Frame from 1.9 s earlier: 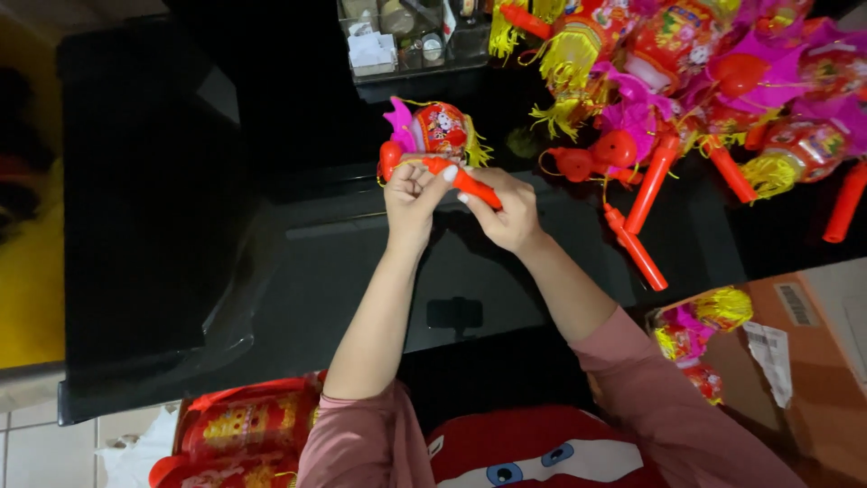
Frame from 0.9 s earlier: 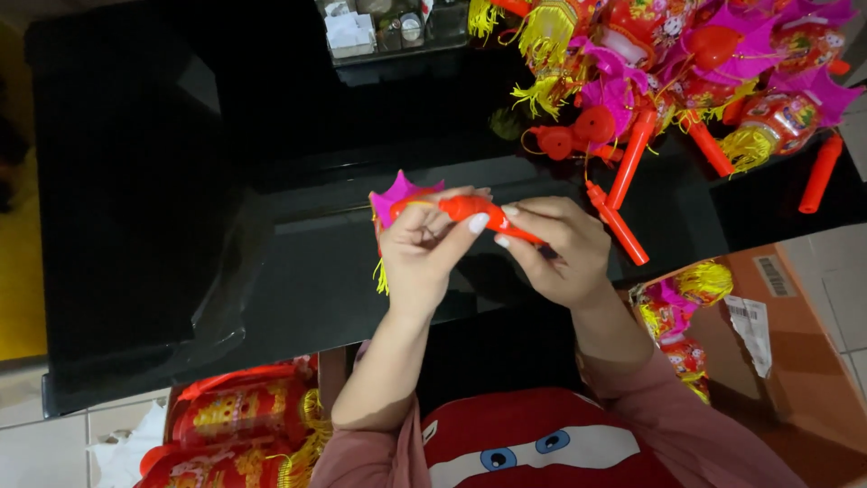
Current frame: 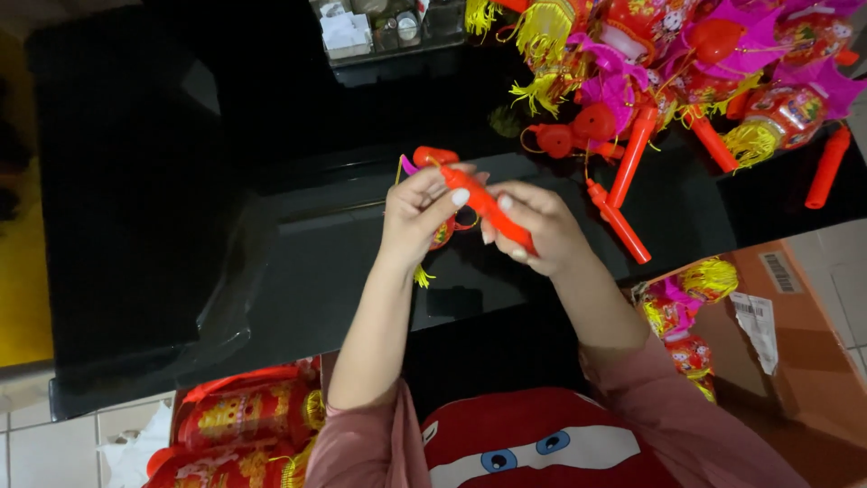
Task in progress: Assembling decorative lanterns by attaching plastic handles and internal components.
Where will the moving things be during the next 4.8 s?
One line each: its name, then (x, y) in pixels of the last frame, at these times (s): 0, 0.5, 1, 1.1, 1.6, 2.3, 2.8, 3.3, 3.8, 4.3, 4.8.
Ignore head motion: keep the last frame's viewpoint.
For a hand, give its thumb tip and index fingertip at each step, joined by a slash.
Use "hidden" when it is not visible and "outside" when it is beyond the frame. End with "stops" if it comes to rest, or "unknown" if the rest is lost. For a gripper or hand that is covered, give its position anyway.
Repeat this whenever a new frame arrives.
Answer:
red lantern with pink roof and yellow tassel: (433, 220) (434, 213) (434, 213) (434, 213) (434, 213) (427, 200) (422, 198) (416, 198) (435, 202) (414, 188) (427, 195)
red plastic handle tube: (496, 217) (487, 206) (485, 211) (481, 216) (487, 202) (500, 191) (496, 177) (489, 196) (501, 193) (499, 216) (501, 189)
left hand: (474, 193)/(471, 164) (474, 191)/(474, 163) (469, 189)/(470, 162) (466, 190)/(466, 164) (474, 189)/(468, 162) (464, 223)/(388, 145) (433, 204)/(387, 156) (414, 211)/(383, 163) (456, 248)/(414, 171) (460, 224)/(404, 176) (465, 240)/(416, 174)
right hand: (499, 200)/(478, 195) (496, 193)/(482, 240) (500, 192)/(489, 248) (487, 199)/(474, 189) (477, 210)/(489, 187) (503, 174)/(485, 165) (505, 171)/(482, 184) (499, 190)/(475, 205) (478, 231)/(477, 196) (471, 239)/(480, 233) (511, 183)/(473, 176)

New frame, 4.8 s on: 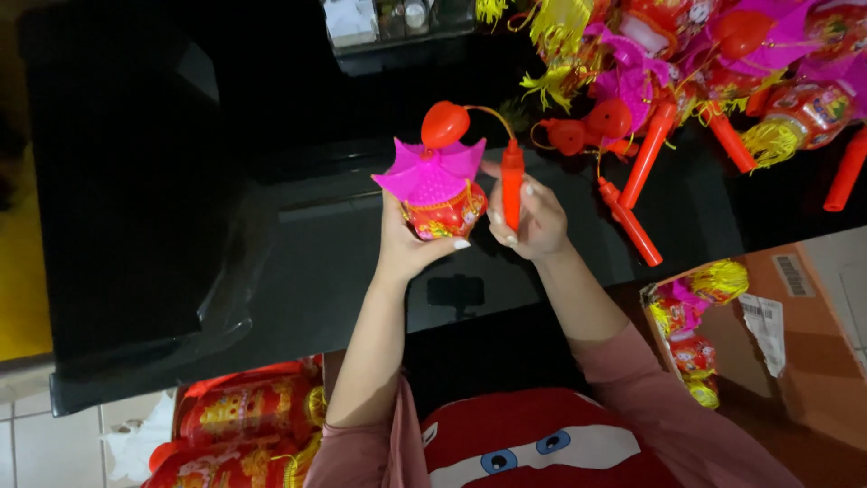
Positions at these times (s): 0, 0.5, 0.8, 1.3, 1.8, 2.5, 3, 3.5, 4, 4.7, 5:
red lantern with pink roof and yellow tassel: (439, 201) (443, 195) (444, 195) (429, 192) (430, 205) (356, 193) stops
red plastic handle tube: (512, 188) (512, 191) (501, 198) (502, 189) (498, 193) (515, 196) (490, 179) (485, 164) (478, 155) (492, 163) (491, 165)
left hand: (474, 242)/(424, 173) (478, 229)/(429, 161) (473, 225)/(434, 170) (447, 204)/(416, 181) (432, 197)/(393, 183) (518, 156)/(522, 148) (464, 146)/(474, 129) (454, 147)/(461, 127) (451, 144)/(457, 123) (453, 148)/(458, 130) (458, 146)/(462, 131)
right hand: (523, 183)/(483, 174) (521, 186)/(489, 189) (506, 192)/(481, 192) (505, 181)/(481, 175) (501, 176)/(481, 190) (515, 170)/(504, 185) (502, 178)/(487, 195) (524, 166)/(502, 169) (511, 171)/(501, 181) (513, 175)/(516, 165) (512, 176)/(515, 174)

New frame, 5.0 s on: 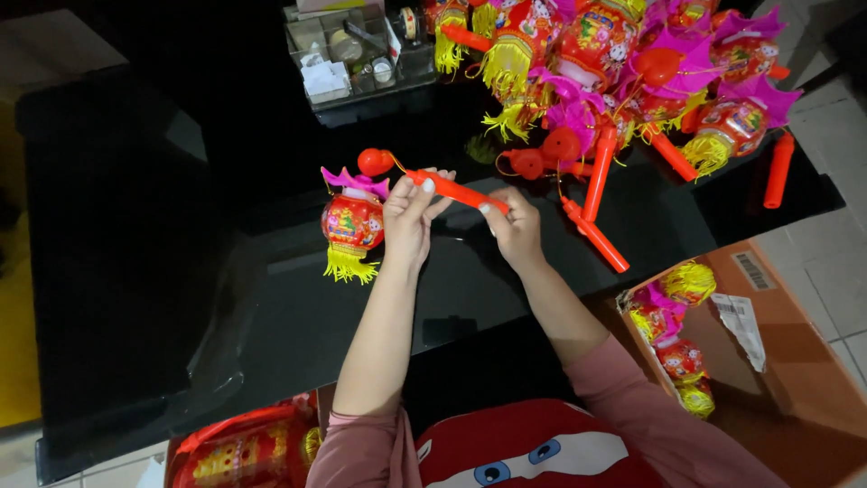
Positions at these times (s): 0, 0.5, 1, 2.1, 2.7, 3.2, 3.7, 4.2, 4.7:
red plastic handle tube: (463, 195) (461, 195) (451, 203) (459, 201) (427, 242) (431, 223) (495, 121) (444, 212) (448, 169)
blue and white battery: hidden hidden hidden hidden (409, 200) (414, 204) (426, 206) (428, 208) (429, 197)
left hand: (431, 181)/(433, 168) (420, 178)/(423, 171) (409, 192)/(413, 182) (412, 187)/(420, 178) (393, 186)/(410, 180) (401, 185)/(420, 179) (417, 179)/(441, 176) (401, 189)/(417, 175) (397, 178)/(404, 170)
right hand: (484, 204)/(487, 202) (473, 209)/(482, 194) (467, 214)/(474, 201) (473, 208)/(472, 212) (442, 250)/(426, 261) (419, 234)/(417, 213) (530, 99)/(515, 90) (425, 222)/(424, 192) (445, 180)/(447, 162)

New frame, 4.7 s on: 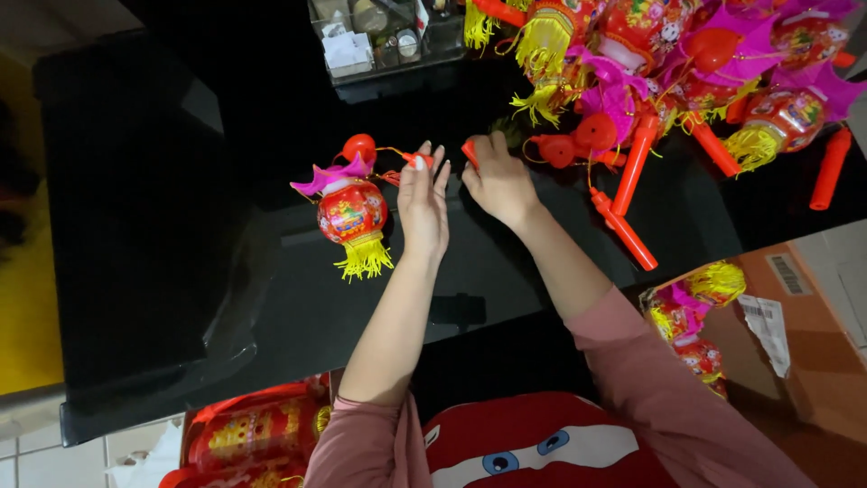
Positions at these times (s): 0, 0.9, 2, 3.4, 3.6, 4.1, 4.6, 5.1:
red lantern with pink roof and yellow tassel: (351, 211) (351, 211) (351, 211) (351, 211) (351, 211) (351, 211) (387, 210) (420, 190)
red plastic handle tube: (473, 153) (473, 192) (478, 201) (468, 195) (474, 195) (477, 202) (513, 196) (502, 201)
left hand: (419, 162)/(427, 154) (420, 163)/(424, 153) (434, 177)/(430, 161) (440, 175)/(433, 158) (458, 177)/(449, 158) (461, 183)/(455, 162) (416, 246)/(341, 176) (458, 215)/(373, 140)
right hand: (469, 166)/(472, 147) (483, 209)/(486, 198) (492, 213)/(502, 214) (474, 207)/(480, 200) (469, 212)/(480, 188) (477, 210)/(474, 196) (510, 200)/(504, 185) (506, 196)/(494, 206)

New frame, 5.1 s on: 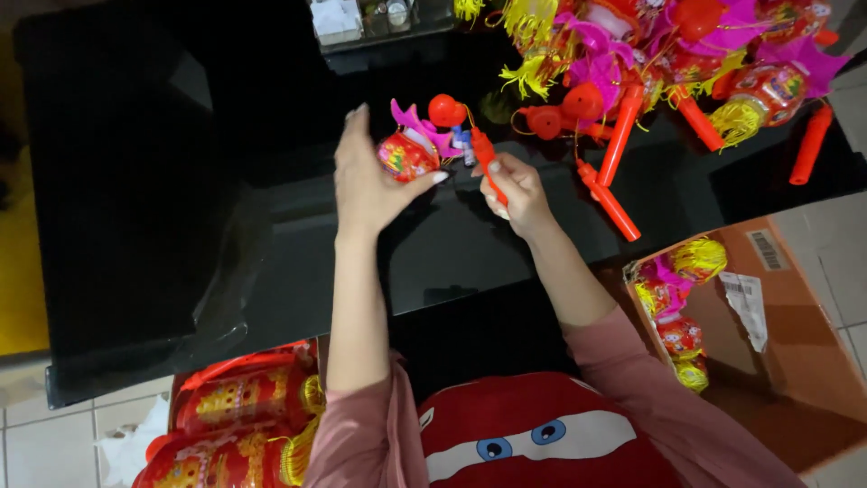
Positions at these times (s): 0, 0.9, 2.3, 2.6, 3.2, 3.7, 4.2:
red lantern with pink roof and yellow tassel: (409, 155) (407, 155) (432, 173) (456, 185) (491, 211) (737, 277) (684, 284)
red plastic handle tube: (490, 168) (492, 168) (549, 136) (576, 95) (587, 199) (785, 297) (728, 286)
left hand: (445, 178)/(361, 101) (423, 205)/(403, 148) (440, 213)/(421, 150) (451, 224)/(448, 155) (468, 235)/(486, 190) (750, 272)/(717, 241) (702, 284)/(674, 250)
right hand: (495, 162)/(483, 173) (503, 164)/(478, 164) (563, 137)/(528, 156) (599, 100)/(550, 106) (607, 190)/(566, 185) (821, 286)/(784, 273) (699, 282)/(715, 287)

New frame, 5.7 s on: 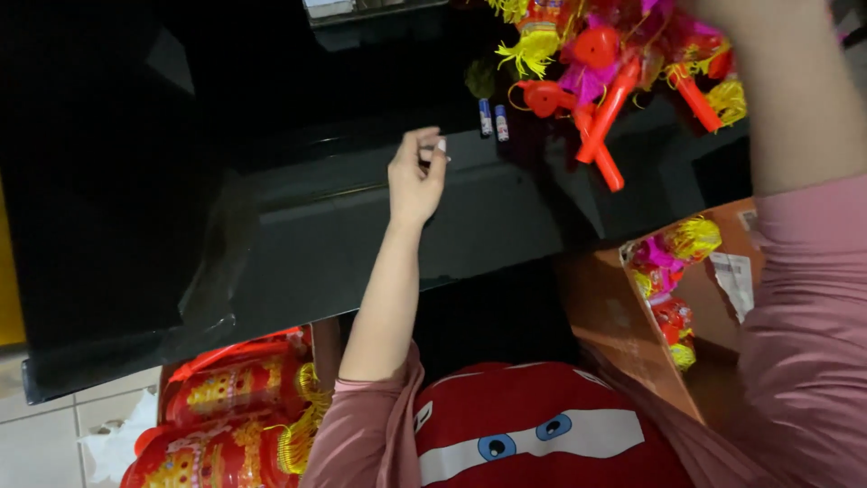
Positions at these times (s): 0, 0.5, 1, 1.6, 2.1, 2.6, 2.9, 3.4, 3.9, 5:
red lantern with pink roof, heart and handle: hidden hidden (570, 56) (440, 208) (488, 210) (460, 188) (440, 182) (467, 203) (482, 221) (472, 264)
left hand: (437, 145)/(436, 132) (437, 141)/(410, 115) (450, 193)/(449, 176) (391, 180)/(394, 170) (446, 144)/(461, 141) (366, 126)/(390, 122) (333, 126)/(347, 86) (360, 117)/(406, 96) (365, 109)/(418, 87) (474, 146)/(488, 170)

